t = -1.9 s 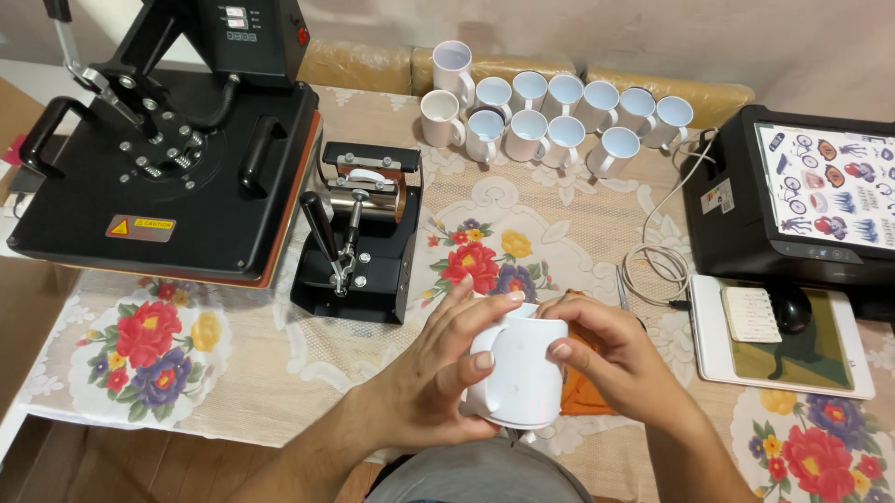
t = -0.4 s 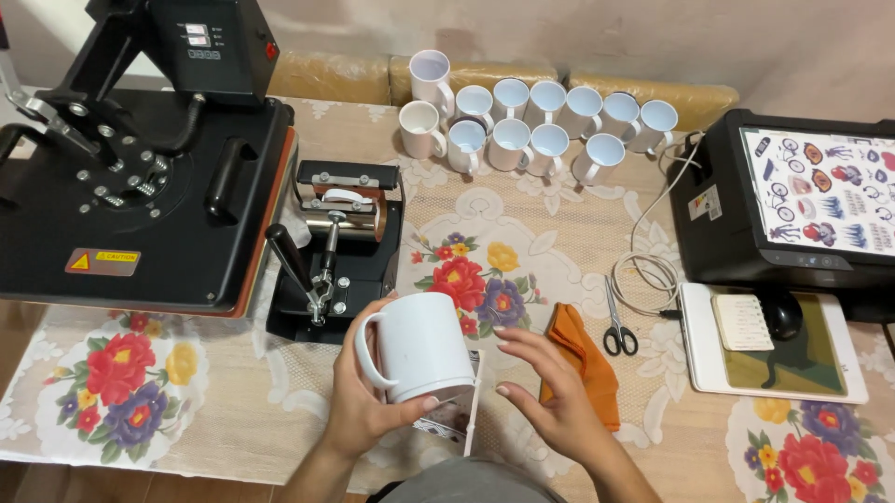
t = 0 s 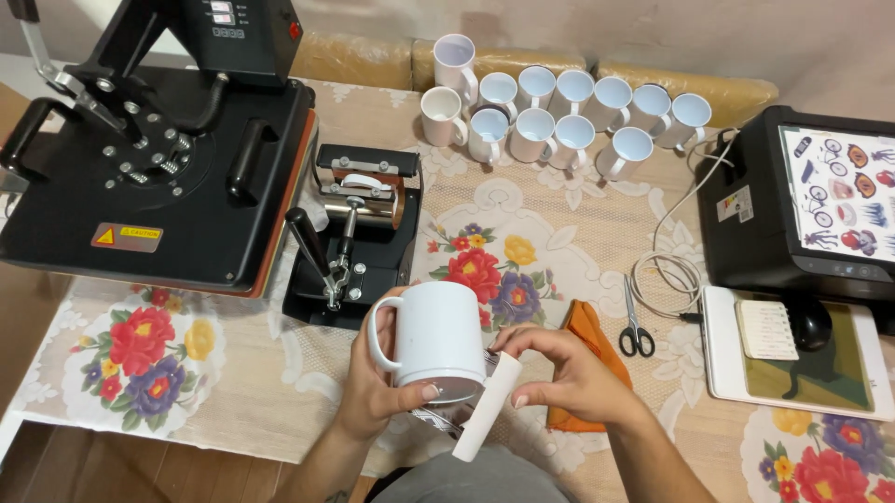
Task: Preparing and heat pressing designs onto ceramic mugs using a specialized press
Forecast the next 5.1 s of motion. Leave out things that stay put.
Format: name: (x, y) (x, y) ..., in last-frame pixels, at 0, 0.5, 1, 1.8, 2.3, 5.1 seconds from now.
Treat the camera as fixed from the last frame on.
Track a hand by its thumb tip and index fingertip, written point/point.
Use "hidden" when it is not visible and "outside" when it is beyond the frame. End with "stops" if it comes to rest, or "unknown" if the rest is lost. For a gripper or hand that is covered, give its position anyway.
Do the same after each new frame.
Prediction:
white ceramic mug: (438, 340) (432, 346) (438, 372) (451, 354) (515, 272) hidden
printed transfer paper: (478, 409) (470, 422) (491, 429) (490, 374) (554, 291) hidden
left hand: (433, 389)/(414, 292) (423, 394)/(413, 293) (441, 439)/(422, 313) (447, 408)/(451, 312) (531, 306)/(486, 262) outside
right hand: (513, 400)/(503, 362) (511, 417)/(512, 400) (543, 427)/(534, 414) (566, 342)/(557, 343) (607, 289)/(595, 288) unknown

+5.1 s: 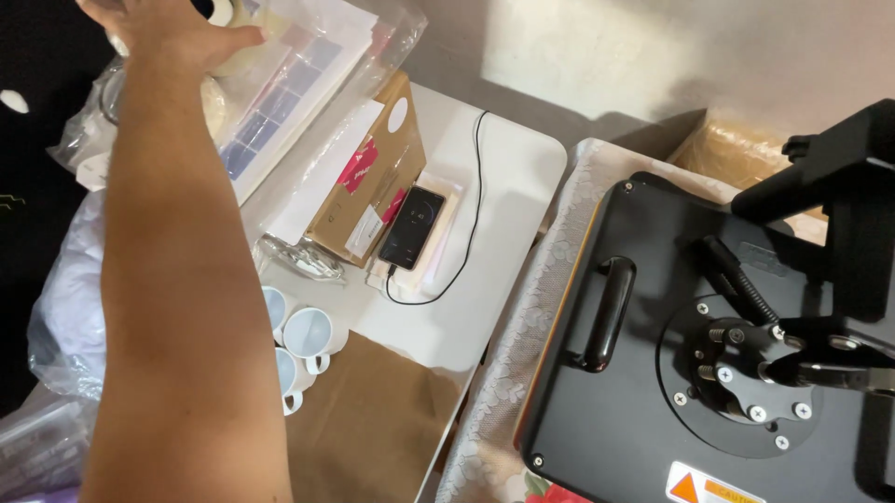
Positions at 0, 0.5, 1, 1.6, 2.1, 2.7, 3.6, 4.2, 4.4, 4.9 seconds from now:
roll of clear packing tape: (243, 61) (324, 127) (452, 230) outside outside outside outside outside outside outside

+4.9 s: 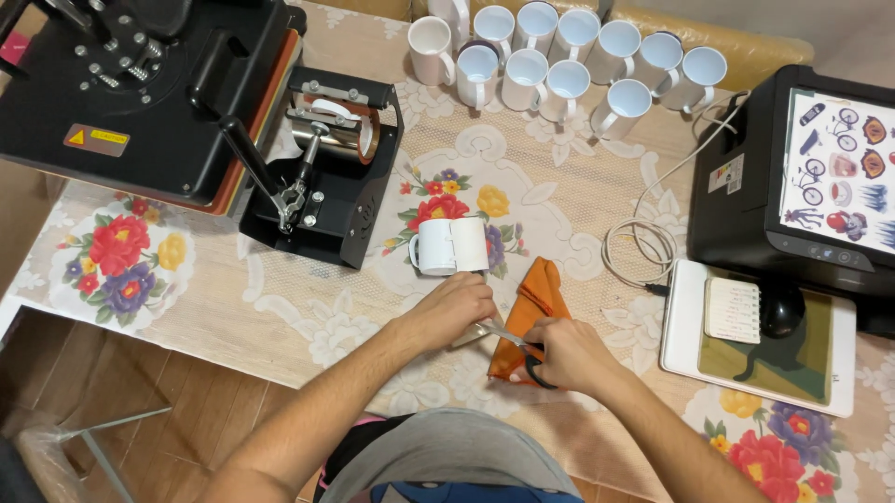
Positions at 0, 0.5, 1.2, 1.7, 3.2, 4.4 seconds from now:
black-handled scissors: (522, 344) (520, 346) (519, 338) (520, 334) (519, 337) (567, 313)
left hand: (492, 317)/(485, 322) (490, 318)/(482, 321) (408, 329)/(406, 324) (488, 330)/(491, 323) (491, 312)/(507, 291) (485, 308)/(495, 273)
right hand: (526, 376)/(525, 351) (543, 371)/(526, 351) (550, 368)/(533, 351) (553, 345)/(545, 348) (535, 361)/(526, 346) (557, 335)/(567, 328)

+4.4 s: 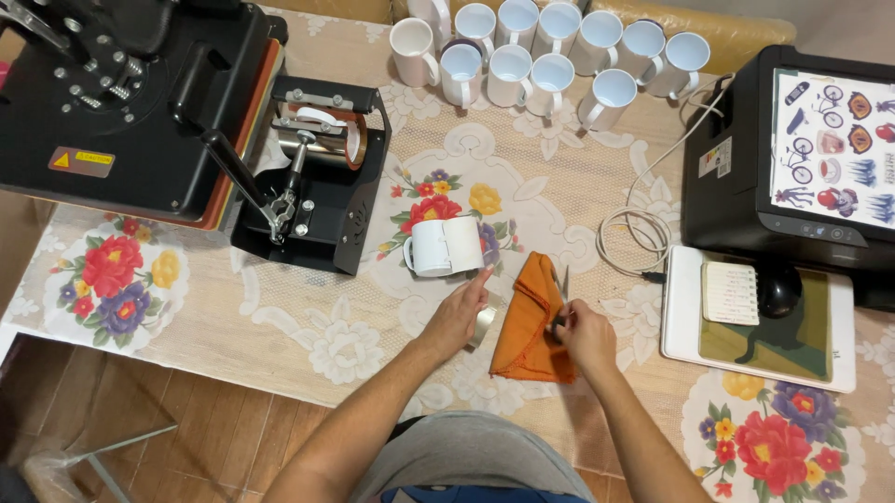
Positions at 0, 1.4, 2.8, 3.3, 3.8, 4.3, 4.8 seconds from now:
roll of clear packing tape: (482, 324) (488, 316) (630, 302) stops
small piece of clear tape: hidden hidden (519, 313) (506, 359) (495, 337) (493, 338) (481, 294)
left hand: (481, 305)/(489, 269) (480, 304)/(473, 255) (469, 342)/(474, 354) (475, 367)/(486, 356) (487, 336)/(463, 300) (474, 328)/(480, 306) (428, 293)/(397, 223)
right hand: (556, 328)/(565, 320) (483, 318)/(497, 303) (530, 312)/(521, 318) (521, 325)/(510, 321) (512, 348)/(506, 338) (522, 355)/(509, 343) (512, 308)/(494, 301)

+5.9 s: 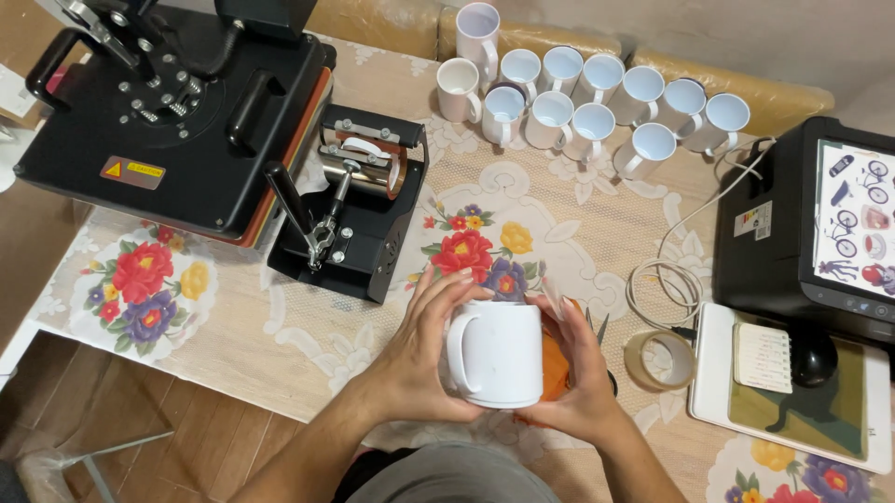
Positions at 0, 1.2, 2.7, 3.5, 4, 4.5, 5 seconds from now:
white ceramic mug: (499, 354) (501, 403) (484, 384) (484, 402) (470, 400) (475, 427) (474, 412)
printed transfer paper: (522, 354) (523, 406) (511, 375) (510, 405) (496, 390) (503, 428) (501, 418)
small piece of clear tape: (550, 291) (534, 384) (508, 410) (538, 382) (498, 417) (535, 334) (537, 387)
left hand: (496, 403)/(466, 289) (502, 451)/(496, 340) (496, 431)/(479, 331) (500, 455)/(480, 347) (491, 432)/(472, 339) (495, 471)/(472, 340) (501, 459)/(506, 349)
right hand: (510, 403)/(565, 306) (599, 382)/(574, 388) (549, 441)/(525, 412) (571, 376)/(543, 388) (533, 444)/(510, 414) (552, 335)/(531, 323) (554, 402)/(529, 388)

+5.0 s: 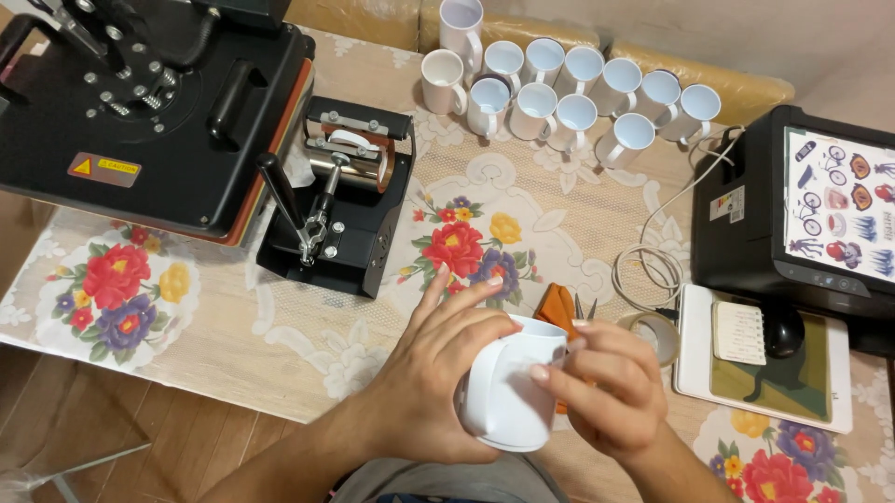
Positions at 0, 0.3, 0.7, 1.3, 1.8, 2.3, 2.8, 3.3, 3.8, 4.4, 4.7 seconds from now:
white ceramic mug: (513, 383) (510, 386) (512, 377) (508, 377) (505, 371) (504, 358) (508, 374) (502, 345) (498, 344) (492, 340) (489, 337)
printed transfer paper: (533, 390) (528, 393) (534, 383) (530, 376) (527, 375) (526, 364) (531, 382) (523, 360) (520, 354) (515, 345) (509, 333)
small piece of clear tape: (545, 366) (518, 367) (521, 367) (534, 384) (561, 366) (587, 302) (546, 335) (500, 334) (509, 334) (579, 316) (487, 370)
left hand: (512, 438)/(514, 330) (514, 438)/(510, 336) (513, 426)/(507, 327) (513, 433)/(502, 334) (513, 435)/(492, 322) (507, 414)/(493, 316) (507, 433)/(496, 328) (499, 399)/(489, 301) (507, 397)/(487, 304) (495, 393)/(481, 300) (487, 386)/(472, 290)
right hand: (563, 379)/(538, 367) (540, 373)/(524, 375) (568, 387)/(527, 366) (570, 403)/(535, 384) (601, 381)/(563, 366) (617, 317)/(592, 302) (574, 339)/(540, 336) (545, 348)/(506, 333) (549, 339)/(519, 329) (615, 332)/(589, 316) (530, 396)/(499, 365)

